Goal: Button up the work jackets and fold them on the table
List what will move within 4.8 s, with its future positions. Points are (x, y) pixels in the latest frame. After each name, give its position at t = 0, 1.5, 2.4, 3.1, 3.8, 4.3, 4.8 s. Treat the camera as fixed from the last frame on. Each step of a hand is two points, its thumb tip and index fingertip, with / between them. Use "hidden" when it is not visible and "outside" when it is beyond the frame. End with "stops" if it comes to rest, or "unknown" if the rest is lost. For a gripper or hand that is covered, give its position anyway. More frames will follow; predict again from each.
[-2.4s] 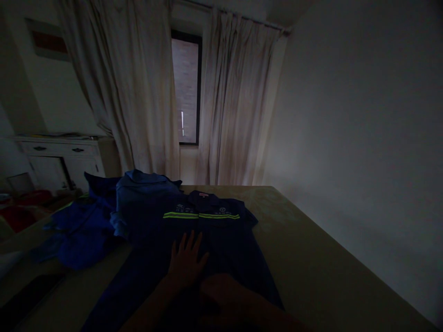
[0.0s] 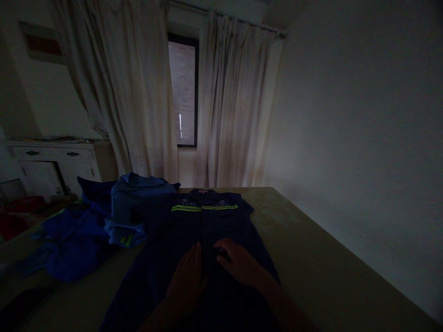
left hand: (202, 274)/(203, 249) (205, 254)/(207, 237) (205, 257)/(210, 249) (205, 231)/(208, 226) (205, 231)/(207, 226) (208, 233)/(211, 226) (215, 241)/(213, 229)
right hand: (220, 258)/(214, 248) (210, 258)/(212, 256) (210, 237)/(209, 237) (210, 237)/(209, 236) (211, 233)/(208, 238) (213, 231)/(212, 235) (229, 215)/(226, 223)

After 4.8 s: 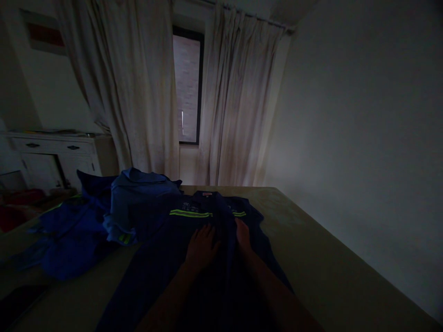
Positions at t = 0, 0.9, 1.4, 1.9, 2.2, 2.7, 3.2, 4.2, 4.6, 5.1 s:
left hand: (218, 241)/(215, 229) (217, 241)/(215, 229) (217, 241)/(216, 229) (217, 241)/(214, 224) (217, 241)/(214, 228) (209, 236)/(211, 235) (210, 234)/(211, 235) (223, 274)/(222, 286) (210, 240)/(213, 240) (207, 240)/(210, 240)
right hand: (233, 215)/(229, 223) (234, 215)/(230, 223) (234, 216)/(229, 223) (232, 216)/(228, 224) (232, 216)/(229, 225) (232, 216)/(231, 227) (223, 221)/(221, 222) (212, 236)/(211, 230) (216, 229)/(213, 228) (213, 238)/(212, 235)

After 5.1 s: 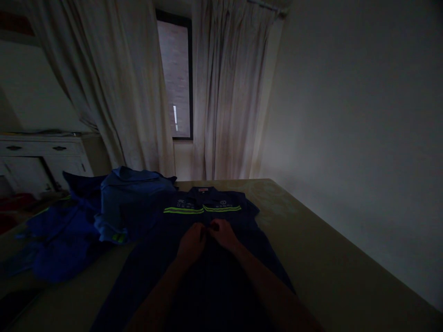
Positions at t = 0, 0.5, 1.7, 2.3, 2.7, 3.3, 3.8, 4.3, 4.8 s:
left hand: (203, 233)/(205, 234) (204, 233)/(207, 221) (202, 233)/(204, 232) stops

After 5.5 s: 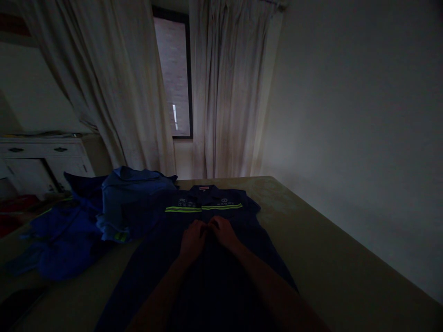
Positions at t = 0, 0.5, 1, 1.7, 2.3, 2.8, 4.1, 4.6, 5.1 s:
navy work jacket with neon stripes: (206, 248) (206, 247) (206, 248) (206, 248) (206, 246) (204, 238) (207, 242) stops
left hand: (205, 230)/(207, 230) (204, 229)/(207, 230) (203, 229)/(206, 229) (203, 228)/(207, 229) (205, 229)/(207, 223) (202, 218)/(203, 214) (206, 246)/(212, 248) (204, 246)/(209, 245) (202, 245)/(208, 245)
right hand: (209, 224)/(208, 226) (208, 224)/(208, 226) (206, 225)/(208, 227) (210, 227)/(207, 226) (211, 225)/(208, 224) (208, 216)/(207, 215) (214, 243)/(214, 245) (214, 244)/(213, 245) (214, 241)/(211, 244)

